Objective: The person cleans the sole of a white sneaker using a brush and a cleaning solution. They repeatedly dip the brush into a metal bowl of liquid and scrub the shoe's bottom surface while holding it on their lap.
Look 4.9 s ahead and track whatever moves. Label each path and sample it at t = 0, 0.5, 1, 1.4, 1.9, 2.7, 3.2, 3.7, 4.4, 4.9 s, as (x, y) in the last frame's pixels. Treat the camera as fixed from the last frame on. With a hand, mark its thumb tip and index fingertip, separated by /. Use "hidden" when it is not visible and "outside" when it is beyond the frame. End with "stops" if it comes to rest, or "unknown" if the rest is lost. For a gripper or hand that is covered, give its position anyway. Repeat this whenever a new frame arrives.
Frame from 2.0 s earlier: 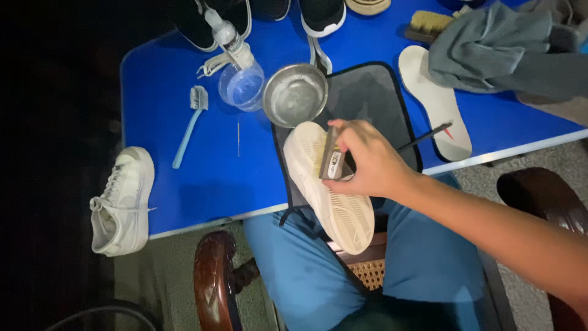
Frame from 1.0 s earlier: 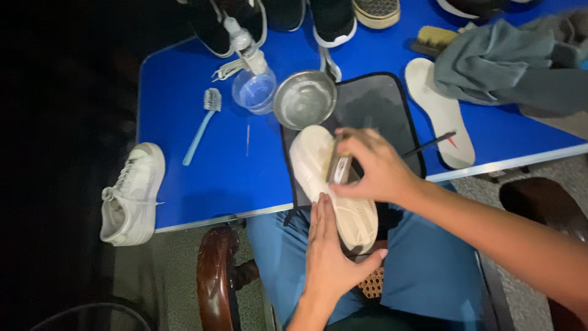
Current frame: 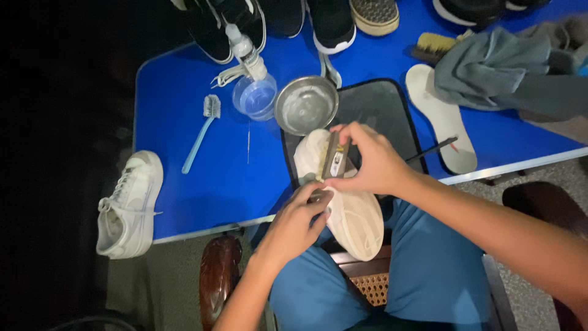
wooden block brush with yellow bristles: (334, 156) (328, 163) (342, 144) (342, 150) (339, 154) (351, 144) (407, 114) (423, 113) (390, 126) (401, 123)
thin black detail brush: (424, 154) (424, 154) (424, 154) (424, 154) (424, 154) (424, 154) (424, 154) (424, 154) (424, 154) (394, 135)
left hand: (327, 216)/(335, 195) (329, 216)/(334, 195) (331, 216)/(336, 190) (328, 215)/(336, 190) (330, 213)/(336, 190) (337, 216)/(339, 189) (362, 250)/(336, 189) (362, 247)/(337, 188) (363, 242)/(337, 188) (362, 239)/(337, 188)
right hand: (330, 176)/(347, 138) (325, 182)/(333, 142) (336, 172)/(351, 133) (335, 169)/(346, 138) (333, 161)/(337, 132) (341, 163)/(344, 137) (389, 123)/(410, 97) (425, 157)/(410, 142) (398, 152)/(397, 142) (360, 152)/(372, 151)

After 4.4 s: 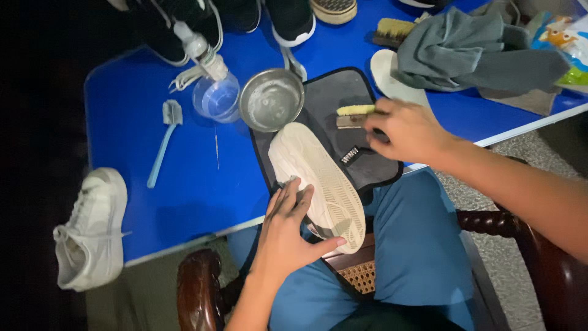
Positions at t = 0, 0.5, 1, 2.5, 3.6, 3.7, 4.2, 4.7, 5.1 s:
thin black detail brush: (375, 150) (358, 126) (350, 119) (348, 145) (354, 143) (348, 156) (354, 147) (364, 142) (363, 140)
left hand: (341, 240)/(310, 186) (341, 237)/(310, 186) (343, 237)/(312, 186) (341, 233)/(316, 189) (336, 228)/(315, 193) stops
right hand: (369, 142)/(367, 132) (330, 147)/(342, 144) (320, 145)/(334, 137) (329, 168)/(340, 151) (328, 143)/(349, 156) (324, 150)/(347, 163) (324, 150)/(348, 156) (327, 147)/(358, 155) (327, 147)/(356, 152)

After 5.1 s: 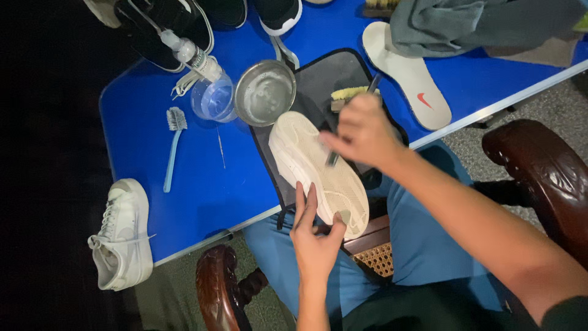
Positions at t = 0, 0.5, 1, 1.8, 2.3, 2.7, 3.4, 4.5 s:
thin black detail brush: (353, 124) (345, 132) (341, 137) (340, 140) (345, 131) (348, 118) (324, 138) (313, 119)
right hand: (317, 136)/(349, 137) (312, 145)/(343, 141) (310, 152)/(342, 149) (308, 154)/(342, 152) (303, 152)/(338, 148) (300, 141)/(339, 137) (289, 151)/(326, 138) (284, 129)/(312, 120)

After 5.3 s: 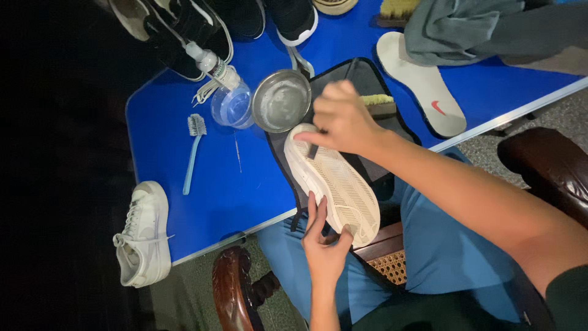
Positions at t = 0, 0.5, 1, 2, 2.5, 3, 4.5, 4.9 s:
thin black detail brush: (332, 115) (347, 104) (342, 130) (331, 129) (351, 131) (370, 206) (352, 172) (365, 177)
left hand: (344, 229)/(327, 198) (344, 228)/(327, 198) (345, 229)/(326, 199) (345, 228)/(326, 199) (345, 228)/(324, 198) (347, 217)/(323, 195) stops
right hand: (298, 133)/(329, 122) (299, 117)/(333, 119) (303, 129)/(334, 135) (298, 136)/(324, 138) (317, 138)/(342, 143) (373, 208)/(363, 197) (352, 177)/(339, 160) (352, 175)/(353, 183)

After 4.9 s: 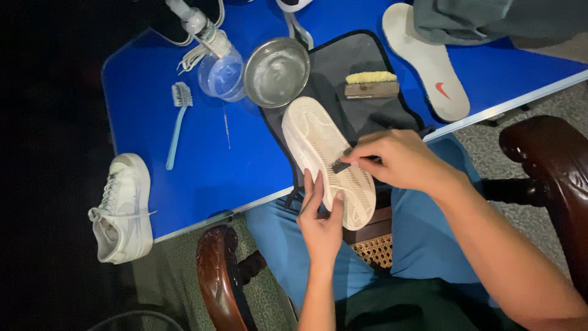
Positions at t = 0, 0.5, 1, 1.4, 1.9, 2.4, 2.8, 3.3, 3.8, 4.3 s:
thin black detail brush: (363, 160) (355, 150) (358, 145) (362, 146) (356, 142) (347, 134) (337, 123) (334, 120) (333, 125) (338, 126)
right hand: (349, 157)/(351, 166) (345, 149)/(345, 155) (344, 151)/(345, 156) (346, 153)/(351, 158) (339, 154)/(346, 153) (328, 148)/(339, 150) (315, 142)/(325, 138) (309, 138)/(322, 133) (310, 143)/(326, 133) (316, 144)/(331, 132)

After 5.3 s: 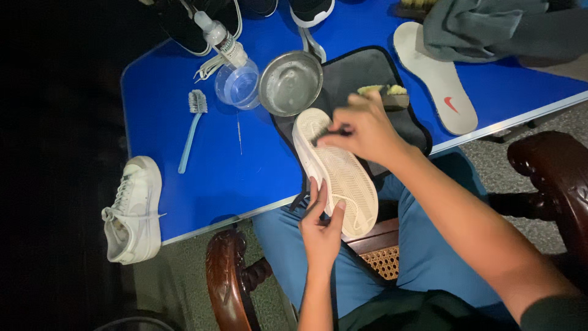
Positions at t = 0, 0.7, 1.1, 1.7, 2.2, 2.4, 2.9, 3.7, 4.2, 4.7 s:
thin black detail brush: (345, 131) (360, 159) (340, 126) (332, 118) (361, 165) (339, 127) (359, 187) (322, 139) (342, 181) (317, 144)
right hand: (319, 145)/(335, 133) (336, 169)/(353, 157) (310, 142)/(329, 129) (306, 130)/(326, 118) (334, 174)/(352, 165) (310, 140)/(331, 129) (350, 194)/(360, 186) (326, 142)/(319, 133) (344, 189)/(337, 183) (319, 150)/(313, 146)

